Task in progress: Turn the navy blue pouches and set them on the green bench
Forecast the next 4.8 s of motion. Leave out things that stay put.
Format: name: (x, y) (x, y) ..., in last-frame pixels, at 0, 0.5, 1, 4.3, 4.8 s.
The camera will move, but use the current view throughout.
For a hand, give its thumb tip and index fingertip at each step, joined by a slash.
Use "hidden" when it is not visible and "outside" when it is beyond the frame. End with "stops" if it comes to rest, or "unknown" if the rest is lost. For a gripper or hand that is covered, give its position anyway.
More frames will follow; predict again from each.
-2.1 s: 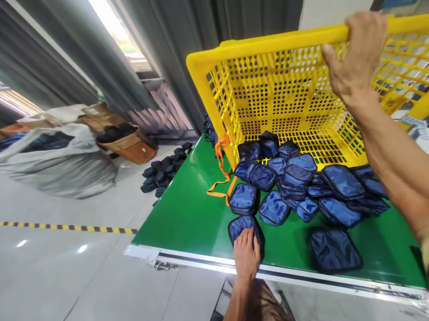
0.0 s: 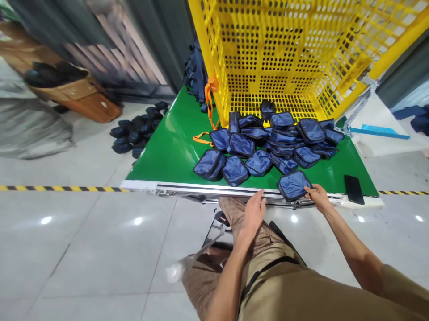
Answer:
navy blue pouch: (294, 185) (257, 211) (239, 224) (195, 258) (196, 259)
left hand: (262, 198)/(264, 190) (248, 215)/(250, 228) (239, 225)/(243, 227) (184, 256)/(180, 268) (180, 264)/(193, 261)
right hand: (300, 185)/(307, 187) (263, 207)/(264, 203) (241, 222)/(243, 231) unknown

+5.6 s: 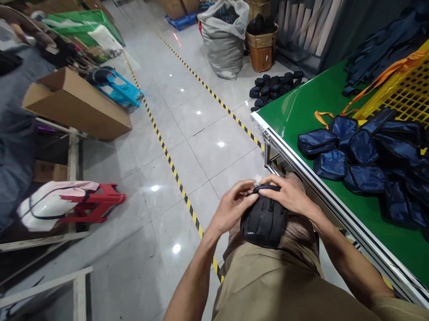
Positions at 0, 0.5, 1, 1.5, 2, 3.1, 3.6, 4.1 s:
navy blue pouch: (264, 218) (278, 227) (277, 224) (274, 223) (276, 226) (289, 222) (286, 219) (289, 137)
left hand: (253, 191)/(254, 183) (268, 212)/(275, 206) (268, 209)/(270, 215) (265, 209)/(264, 203) (260, 206)/(256, 202) (282, 211)/(274, 212) (278, 203)/(282, 200) (264, 200)/(265, 196)
right hand: (262, 189)/(260, 187) (279, 209)/(272, 204) (278, 208)/(285, 223) (286, 215)/(276, 208) (285, 218)/(282, 209) (293, 205)/(295, 211) (293, 200)/(294, 203) (312, 140)/(306, 137)

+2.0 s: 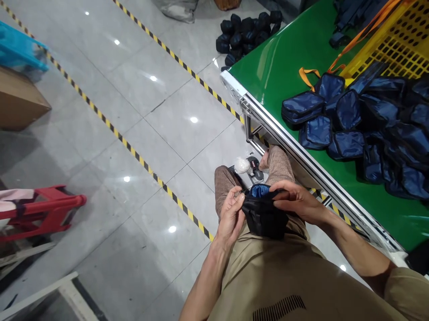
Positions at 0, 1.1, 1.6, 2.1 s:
navy blue pouch: (265, 212) (277, 203) (273, 197) (272, 106)
left hand: (246, 195)/(240, 189) (270, 194)/(260, 195) (264, 183)/(267, 179) (249, 182)/(249, 178)
right hand: (274, 204)/(270, 193) (281, 187)/(282, 190) (279, 178)/(280, 181) (300, 108)/(292, 104)

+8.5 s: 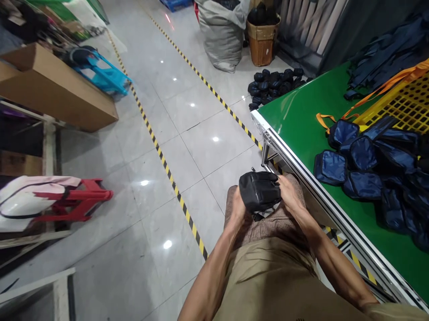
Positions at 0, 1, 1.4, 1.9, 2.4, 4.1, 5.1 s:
navy blue pouch: hidden (303, 228) (301, 234) (339, 229) (319, 235) (266, 93) (266, 93)
navy blue pouch: (330, 167) (330, 167) (330, 167) (330, 167) (330, 167) (296, 201) (305, 204)

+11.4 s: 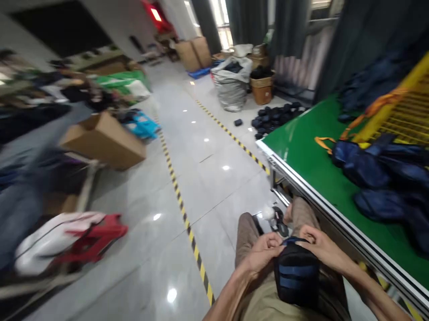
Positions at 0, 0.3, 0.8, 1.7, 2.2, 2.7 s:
navy blue pouch: (297, 275) (299, 262) (301, 262) hidden hidden hidden
navy blue pouch: (375, 204) (375, 204) (375, 204) (375, 204) (379, 201) (336, 217)
left hand: (289, 246)/(281, 247) (282, 239)/(288, 231) (282, 238)/(289, 234) (285, 238)/(284, 235) (311, 247)/(312, 251) (304, 222)/(311, 225)
right hand: (295, 241)/(305, 244) (301, 234)/(308, 240) (311, 239)/(307, 236) (359, 189)/(374, 179) (372, 206)/(377, 200) (368, 222)/(353, 219)

